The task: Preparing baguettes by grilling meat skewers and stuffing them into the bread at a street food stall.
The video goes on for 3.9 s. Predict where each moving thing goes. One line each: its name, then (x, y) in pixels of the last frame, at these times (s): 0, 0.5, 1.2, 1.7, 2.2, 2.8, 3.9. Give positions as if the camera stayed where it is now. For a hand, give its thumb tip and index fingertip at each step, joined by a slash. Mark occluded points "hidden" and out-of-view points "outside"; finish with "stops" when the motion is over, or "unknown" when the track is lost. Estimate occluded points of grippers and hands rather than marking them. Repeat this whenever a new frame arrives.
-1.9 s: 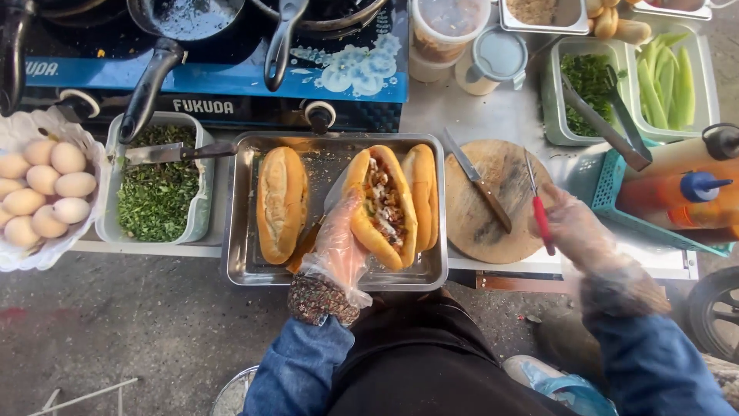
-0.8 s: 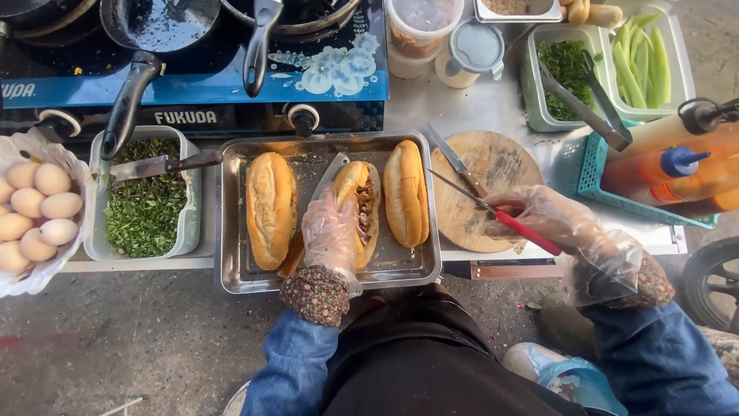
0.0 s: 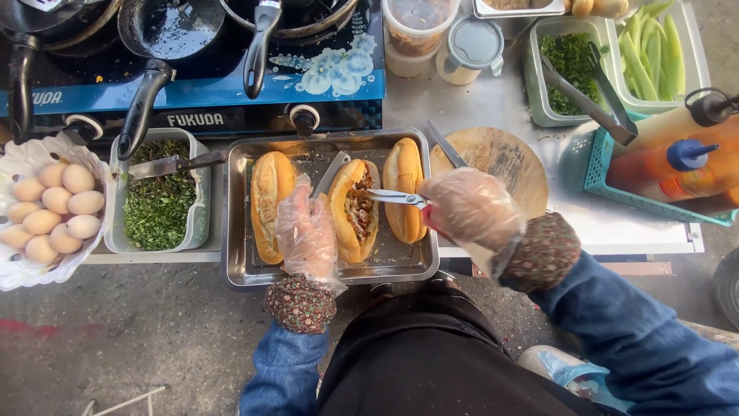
meat-filled baguette: (354, 210) (354, 210) (354, 210) (354, 210) (356, 212) (365, 216) (383, 226)
red-handled scissors: (416, 201) (426, 201) (487, 196) (449, 193) (505, 187) stops
left hand: (321, 199)/(312, 184) (331, 206)/(326, 192) (391, 190)/(385, 185) (409, 189)/(402, 185) (347, 203)/(327, 194) (349, 231)/(347, 224) (376, 238)/(401, 211)
right hand: (432, 208)/(422, 200) (435, 203)/(426, 199) (491, 201)/(469, 188) (454, 204)/(445, 193) (510, 199)/(513, 190) (378, 236)/(386, 210) (373, 284)/(391, 265)

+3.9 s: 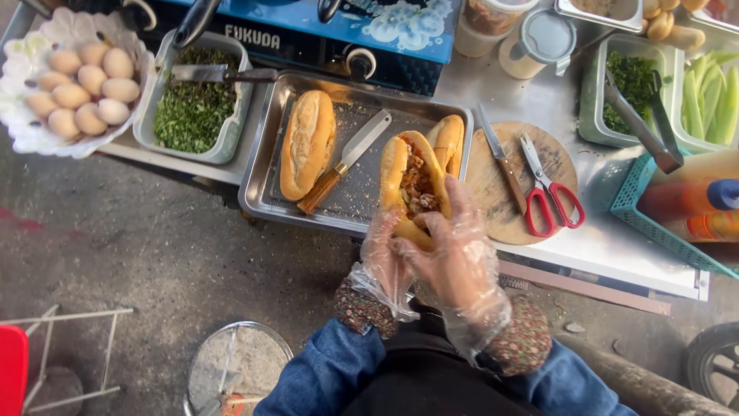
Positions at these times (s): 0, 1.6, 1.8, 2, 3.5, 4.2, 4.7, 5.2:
meat-filled baguette: (415, 188) outside outside outside hidden outside outside hidden
plump closed baguette: (307, 144) hidden hidden hidden (233, 268) outside hidden hidden
left hand: (401, 201)/(430, 184) outside outside outside outside outside outside outside
right hand: (397, 235)/(417, 224) outside outside outside (267, 266)/(253, 208) outside outside (304, 406)/(289, 389)

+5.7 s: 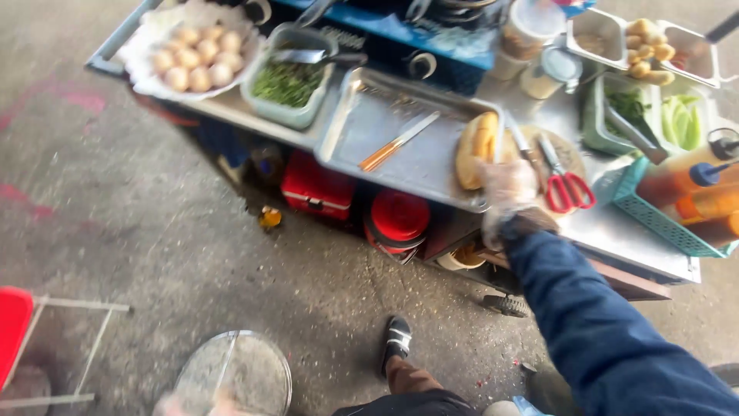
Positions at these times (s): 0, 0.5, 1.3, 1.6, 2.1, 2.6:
vegetable-filled baguette: (477, 150) (466, 145) (729, 413) outside outside outside
right hand: (472, 162)/(490, 146) (459, 175)/(473, 165) outside outside outside outside

